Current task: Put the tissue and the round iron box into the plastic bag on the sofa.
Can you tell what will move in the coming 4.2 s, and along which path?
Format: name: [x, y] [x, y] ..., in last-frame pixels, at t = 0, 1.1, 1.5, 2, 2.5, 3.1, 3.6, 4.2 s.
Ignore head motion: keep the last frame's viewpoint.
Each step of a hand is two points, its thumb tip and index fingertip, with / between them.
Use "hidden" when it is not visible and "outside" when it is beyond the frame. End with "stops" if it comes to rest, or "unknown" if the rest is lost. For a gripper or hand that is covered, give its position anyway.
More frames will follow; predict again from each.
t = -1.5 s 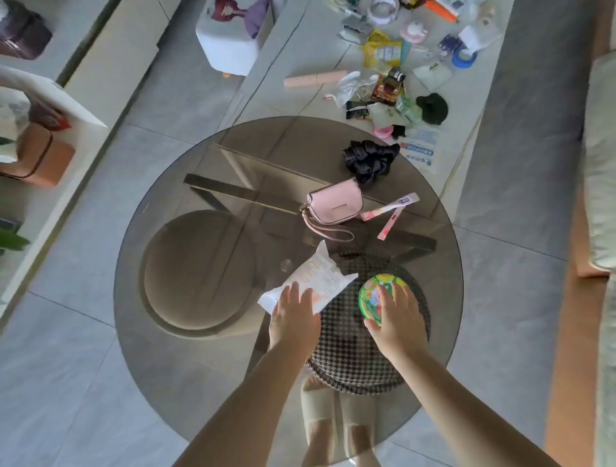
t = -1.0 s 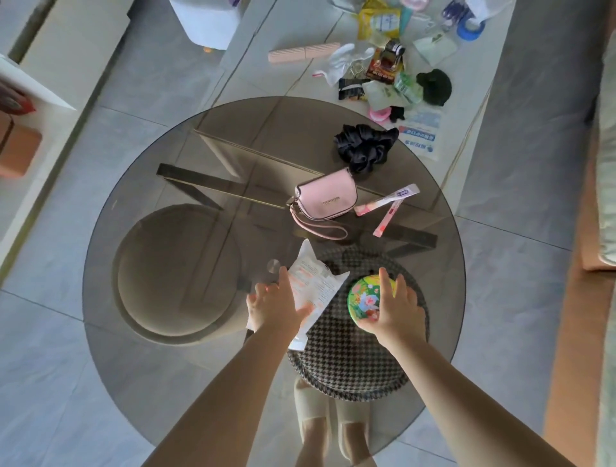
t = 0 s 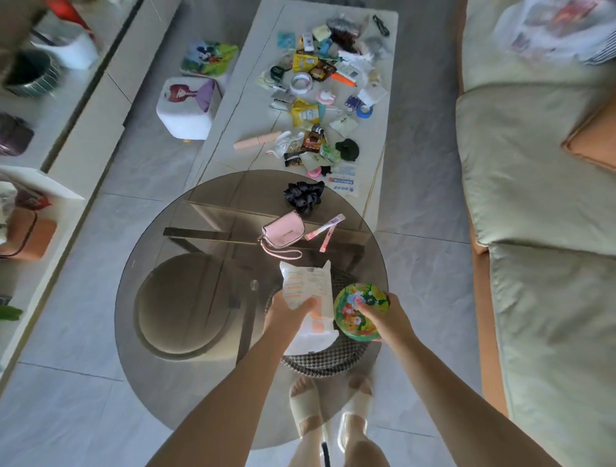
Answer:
white tissue pack: [308, 306] [488, 257] [496, 191] [514, 117] [493, 71] [479, 13] outside outside
round green floral tin: [362, 311] [546, 258] [544, 202] [552, 127] [538, 77] [522, 28] [529, 2] outside
left hand: [318, 299]/[305, 292] [510, 248]/[465, 234] [516, 177]/[482, 161] [535, 97]/[500, 93] [512, 55]/[491, 57] outside/[478, 4] outside outside
right hand: [352, 301]/[371, 295] [567, 252]/[567, 253] [564, 190]/[561, 198] [574, 108]/[566, 118] [554, 57]/[552, 67] [536, 8]/[538, 18] outside outside

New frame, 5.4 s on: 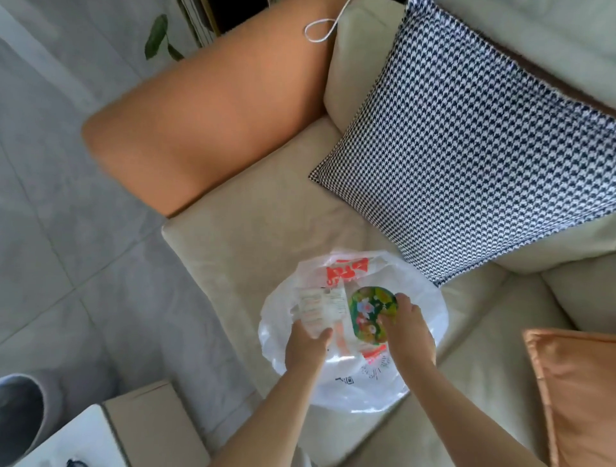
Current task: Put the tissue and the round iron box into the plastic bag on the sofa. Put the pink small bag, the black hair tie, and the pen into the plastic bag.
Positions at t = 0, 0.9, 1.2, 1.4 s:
white tissue pack: [322, 318] [323, 332] stops
round green floral tin: [373, 314] [377, 326] stops
left hand: [330, 327]/[314, 317] [312, 409]/[305, 392] outside outside
right hand: [389, 311]/[395, 297] [344, 370]/[337, 352] outside/[253, 445] outside

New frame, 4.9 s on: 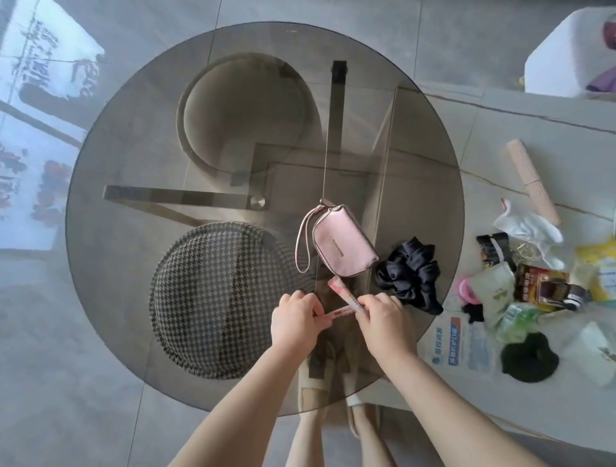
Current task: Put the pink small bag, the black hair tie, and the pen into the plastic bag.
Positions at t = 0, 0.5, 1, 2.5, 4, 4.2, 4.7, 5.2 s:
pink wristlet purse: [344, 242] [344, 242] [345, 243] outside hidden hidden outside outside
black satin scrunchie: [410, 275] [410, 275] [396, 269] outside hidden hidden hidden outside
short pink pen-like stick: [339, 313] [337, 253] [324, 216] outside hidden hidden hidden outside
long pink and white pen-like stick: [348, 297] [426, 254] [406, 246] outside hidden hidden hidden outside
left hand: [330, 315]/[319, 310] [333, 263]/[325, 265] [353, 242]/[304, 214] outside unknown
right hand: [358, 310]/[359, 306] [420, 275]/[440, 255] [387, 285]/[419, 235] outside unknown

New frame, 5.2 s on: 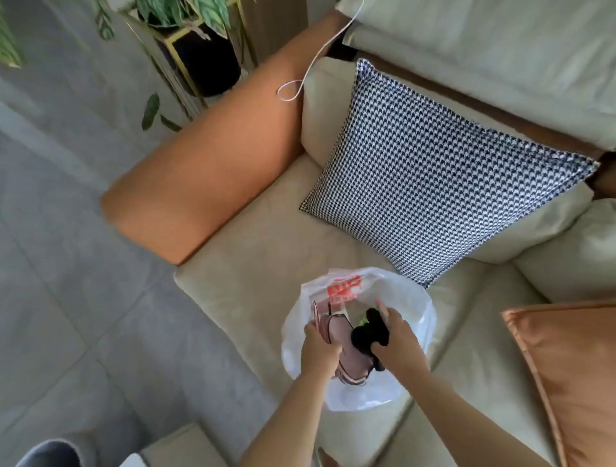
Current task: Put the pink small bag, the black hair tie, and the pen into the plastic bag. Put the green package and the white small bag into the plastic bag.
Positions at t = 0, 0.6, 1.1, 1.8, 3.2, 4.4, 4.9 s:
pink wristlet purse: [346, 349] [349, 335] stops
black satin scrunchie: [370, 334] [374, 322] stops
white plastic bag with red print: [358, 337] [358, 337] [361, 340] [374, 346] [356, 305] stops
left hand: [334, 343]/[319, 326] [328, 323]/[324, 318] [295, 333]/[298, 305] [290, 353]/[295, 325] outside outside outside
right hand: [376, 345]/[377, 298] [394, 304]/[395, 286] [413, 309]/[400, 287] [439, 336]/[434, 309] outside outside outside

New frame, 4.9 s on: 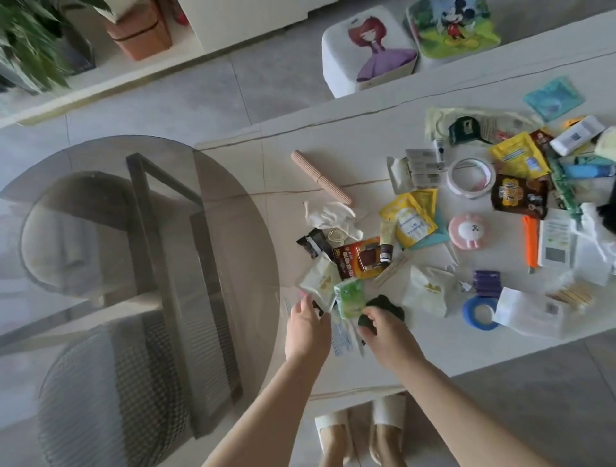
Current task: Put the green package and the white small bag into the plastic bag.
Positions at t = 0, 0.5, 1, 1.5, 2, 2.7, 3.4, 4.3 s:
small white pouch: [321, 278] [325, 276] [319, 291] [331, 319] [365, 324] outside hidden outside
small green package: [349, 298] [349, 301] [400, 328] [375, 316] [462, 350] outside hidden hidden
dark green round pouch: [383, 313] [383, 313] [383, 313] [367, 332] [441, 356] outside hidden hidden
left hand: [324, 310]/[314, 293] [326, 279]/[301, 257] [313, 289]/[304, 289] [326, 315]/[317, 318] [361, 318]/[351, 308] outside unknown
right hand: [358, 322]/[362, 306] [342, 301]/[363, 280] [392, 322]/[405, 330] [368, 327]/[397, 312] [454, 355]/[454, 349] outside unknown

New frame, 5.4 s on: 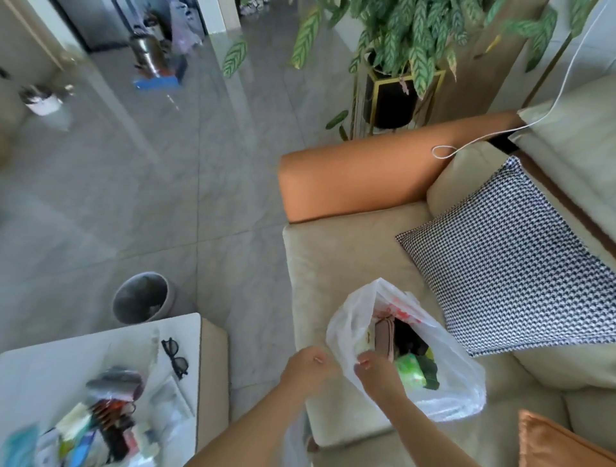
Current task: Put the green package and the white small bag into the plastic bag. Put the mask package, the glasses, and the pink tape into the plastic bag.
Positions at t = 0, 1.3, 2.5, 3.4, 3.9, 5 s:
left hand: [332, 366]/[331, 364] outside outside outside outside outside
right hand: [358, 367]/[356, 361] outside outside outside outside outside

